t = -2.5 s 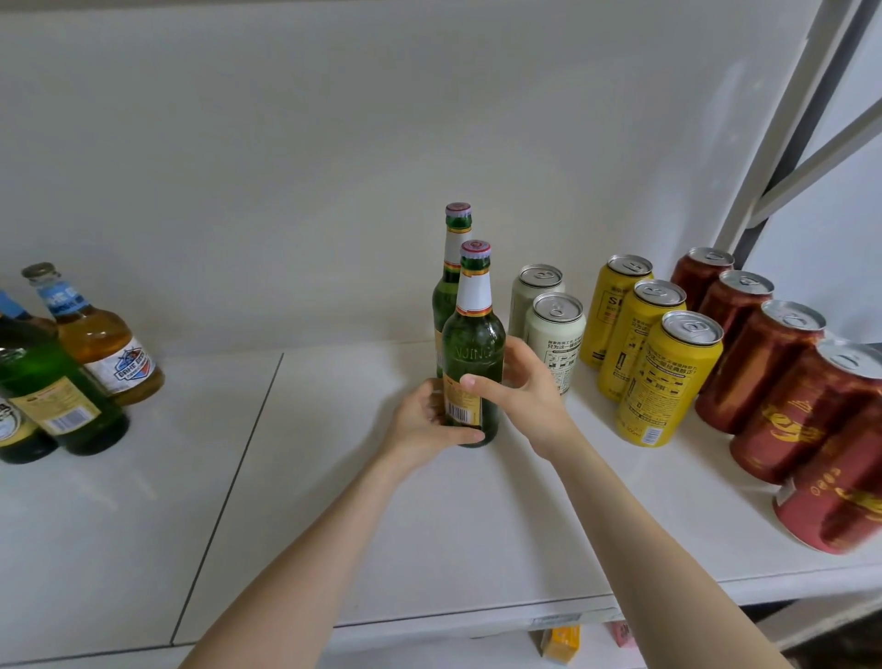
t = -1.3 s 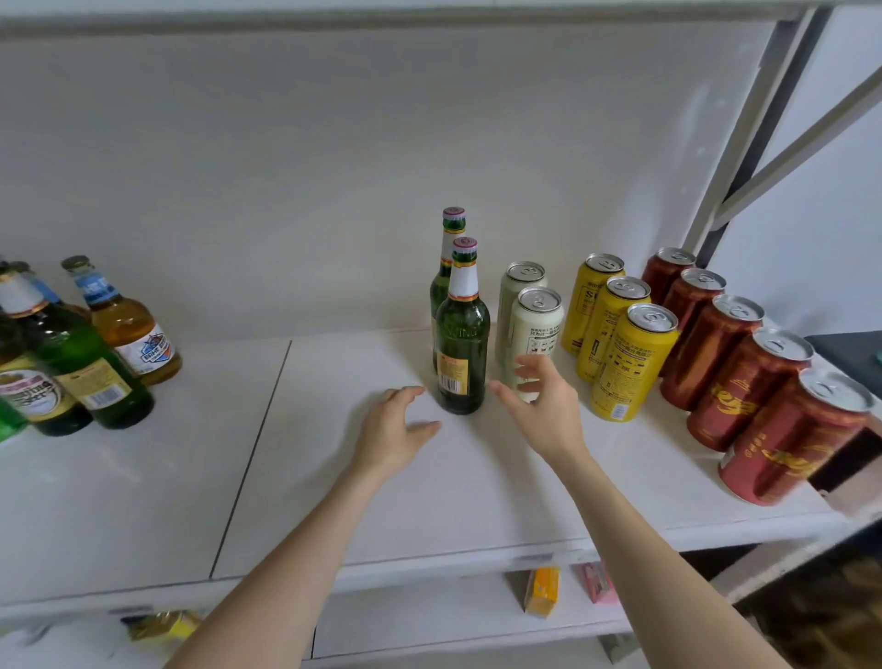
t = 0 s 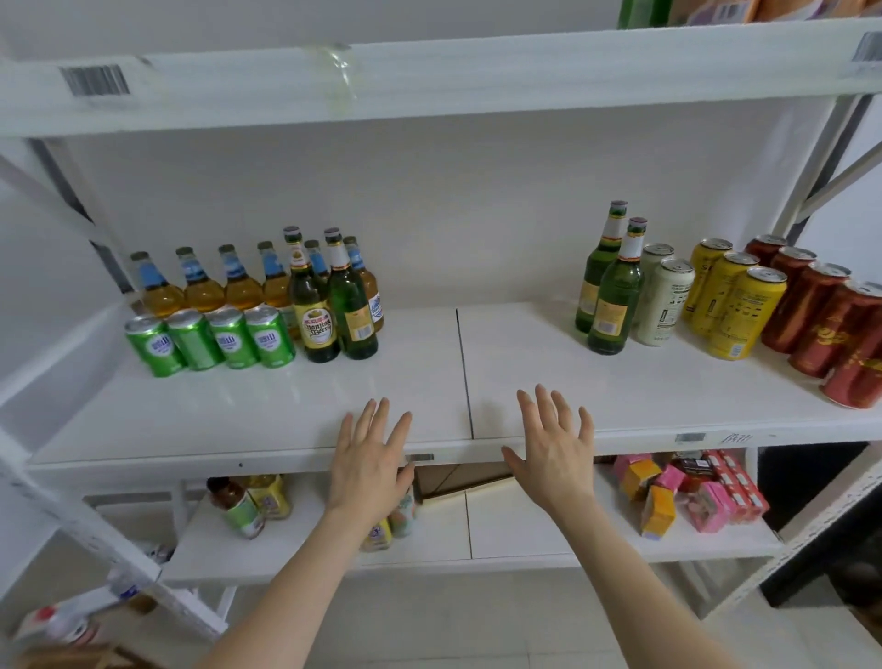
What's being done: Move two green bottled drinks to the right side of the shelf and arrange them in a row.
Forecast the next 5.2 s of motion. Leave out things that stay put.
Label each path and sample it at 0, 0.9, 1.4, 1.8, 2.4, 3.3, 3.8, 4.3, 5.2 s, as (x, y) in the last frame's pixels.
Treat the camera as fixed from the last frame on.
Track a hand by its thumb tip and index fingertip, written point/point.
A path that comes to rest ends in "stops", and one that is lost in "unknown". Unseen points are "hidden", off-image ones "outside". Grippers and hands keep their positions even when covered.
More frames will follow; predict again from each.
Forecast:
green glass beer bottle: (350, 305) (350, 305) (350, 305) (351, 304) (347, 310) (333, 367) (373, 362) (490, 361) (681, 344)
green beer bottle with gold label: (311, 306) (311, 306) (311, 306) (315, 307) (312, 310) (263, 380) (296, 374) (402, 372) (580, 357)
left hand: (415, 454)/(406, 405) (290, 362)/(280, 320) (316, 337)/(292, 294) (321, 318)/(313, 282) (319, 322)/(312, 286) (261, 377)/(273, 356) (294, 366)/(304, 345) (409, 364)/(405, 344) (601, 353)/(576, 330)
right hand: (502, 441)/(524, 387) (359, 357)/(383, 313) (351, 326)/(380, 289) (339, 312)/(359, 291) (337, 319)/(359, 300) (338, 359)/(363, 353) (380, 351)/(402, 345) (491, 351)/(503, 344) (654, 345)/(654, 332)

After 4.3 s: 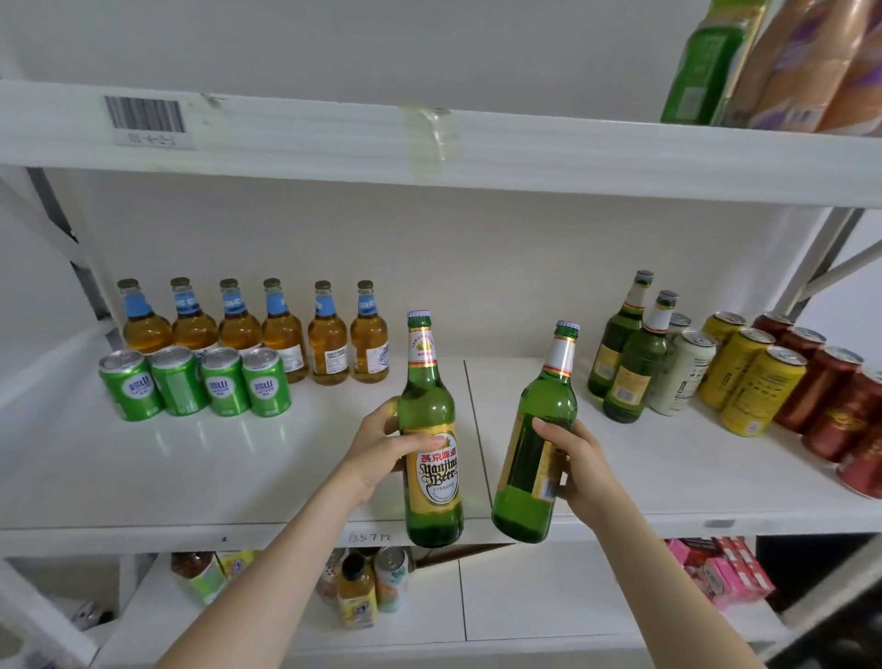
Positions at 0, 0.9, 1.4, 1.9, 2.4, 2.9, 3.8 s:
green glass beer bottle: (537, 444) (703, 436) (712, 410) (678, 394) (664, 386) (656, 382) (656, 382)
green beer bottle with gold label: (429, 444) (619, 436) (641, 429) (621, 407) (615, 404) (596, 403) (681, 425)
left hand: (443, 439)/(431, 410) (644, 436)/(611, 404) (670, 438)/(633, 401) (647, 423)/(616, 382) (641, 426)/(605, 380) (614, 467)/(582, 423) (683, 492)/(649, 456)
right hand: (531, 428)/(536, 416) (693, 427)/(687, 410) (696, 415)/(700, 390) (661, 402)/(675, 379) (647, 398)/(664, 375) (679, 411)/(694, 410) (710, 449)/(691, 424)

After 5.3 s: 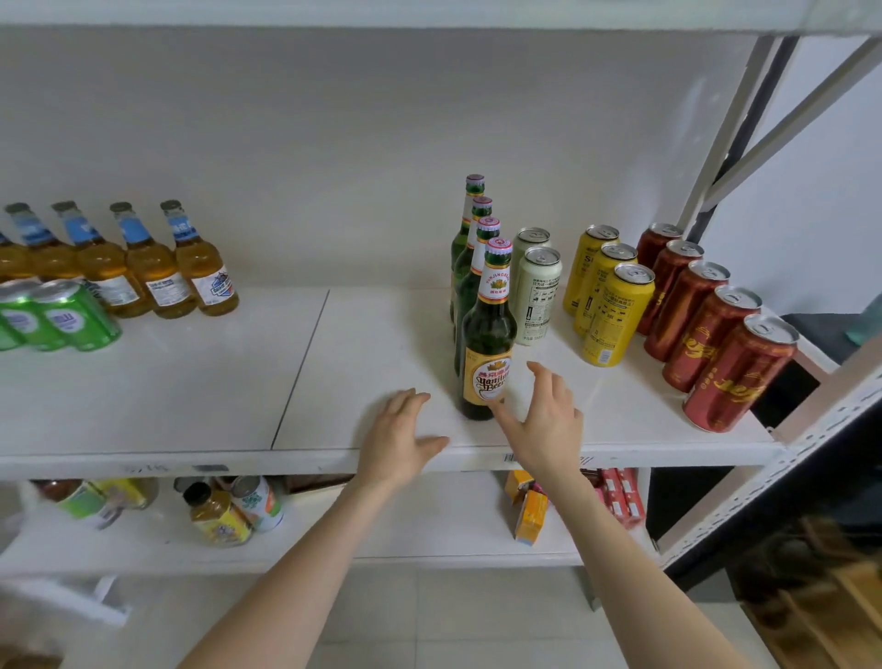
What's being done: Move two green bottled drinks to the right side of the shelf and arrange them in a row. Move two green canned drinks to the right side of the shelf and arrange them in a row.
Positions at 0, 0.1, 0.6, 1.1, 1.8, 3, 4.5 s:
green beer can: (77, 314) (77, 314) (77, 314) (77, 314) (77, 314) (71, 315) outside
green beer can: (30, 314) (30, 314) (30, 314) (30, 314) (30, 314) (48, 314) outside
left hand: (446, 439)/(423, 397) (425, 448)/(406, 405) (291, 465)/(282, 409) (126, 454)/(122, 395) (29, 395)/(28, 345) (67, 336)/(52, 304) outside
right hand: (493, 399)/(531, 367) (490, 414)/(529, 378) (382, 459)/(415, 398) (221, 450)/(259, 387) (115, 391)/(151, 340) (55, 321)/(88, 291) outside/(10, 353)

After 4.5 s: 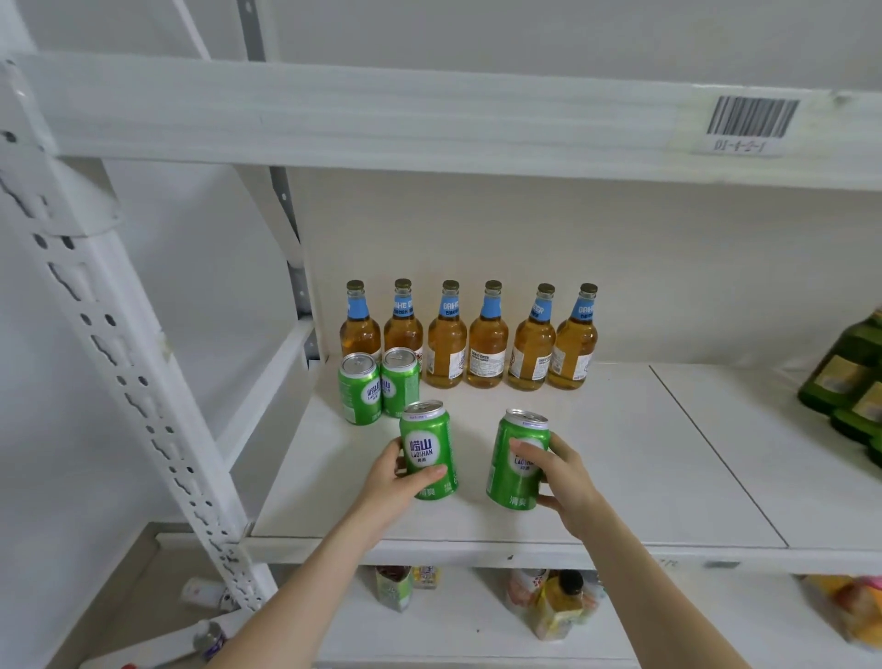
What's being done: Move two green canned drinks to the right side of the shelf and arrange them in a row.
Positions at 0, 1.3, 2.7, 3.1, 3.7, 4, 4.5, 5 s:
green beer can: (518, 459) (802, 479) (800, 377) (782, 378) (781, 369) stops
green beer can: (429, 450) (708, 476) (773, 396) (765, 398) (748, 399) (783, 406) (830, 415) (812, 401)
left hand: (443, 468)/(428, 443) (728, 500)/(681, 461) (789, 422)/(745, 392) (779, 423)/(739, 390) (749, 435)/(722, 402) (772, 444)/(745, 411) (809, 453)/(787, 419) (794, 438)/(774, 405)
right hand: (510, 446)/(520, 432) (796, 468)/(786, 451) (784, 373)/(801, 361) (768, 375)/(783, 362) (798, 396)/(809, 390) (798, 415)/(795, 391) (827, 417)/(841, 399) (811, 401)/(819, 385)

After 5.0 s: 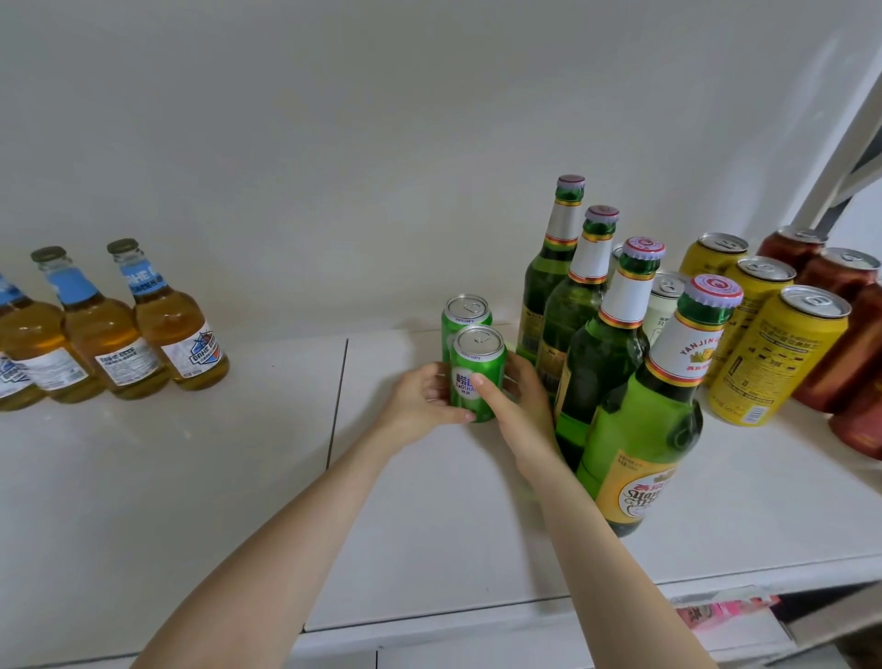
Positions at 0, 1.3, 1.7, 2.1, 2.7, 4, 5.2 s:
left hand: (466, 425)/(459, 379) (364, 497)/(344, 455) (256, 599)/(244, 524) (71, 636)/(75, 540) outside outside outside
right hand: (471, 375)/(492, 349) (459, 490)/(495, 443) (407, 568)/(443, 484) (252, 589)/(301, 496) (57, 535)/(113, 452) outside outside

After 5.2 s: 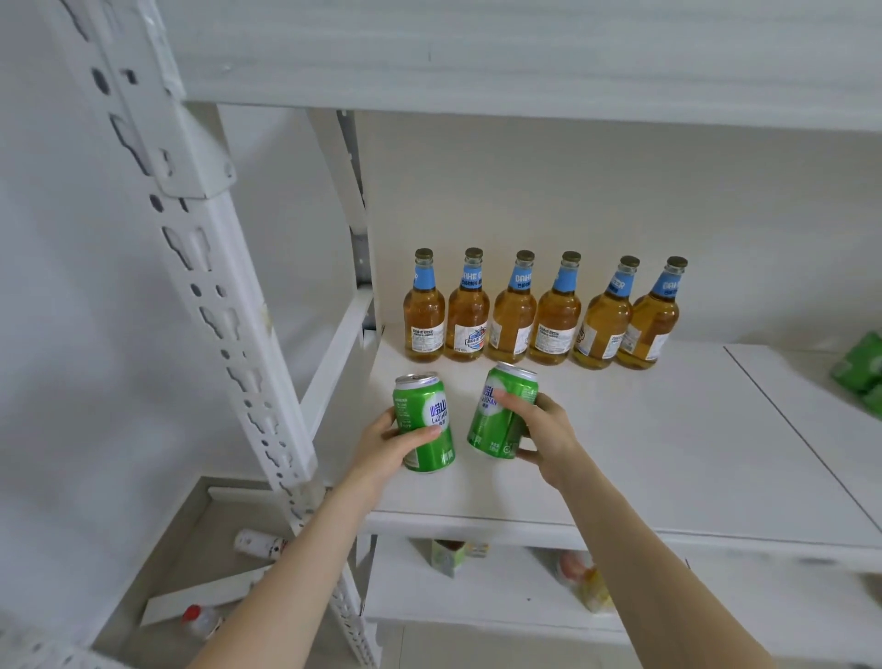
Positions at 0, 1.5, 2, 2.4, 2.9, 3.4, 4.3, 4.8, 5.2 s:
green beer can: (502, 411) outside outside outside outside outside outside stops
green beer can: (423, 422) outside outside outside outside outside outside outside outside
left hand: (444, 434)/(428, 408) outside/(863, 478) outside outside outside outside outside outside outside
right hand: (494, 391)/(506, 393) outside outside outside outside outside outside outside outside

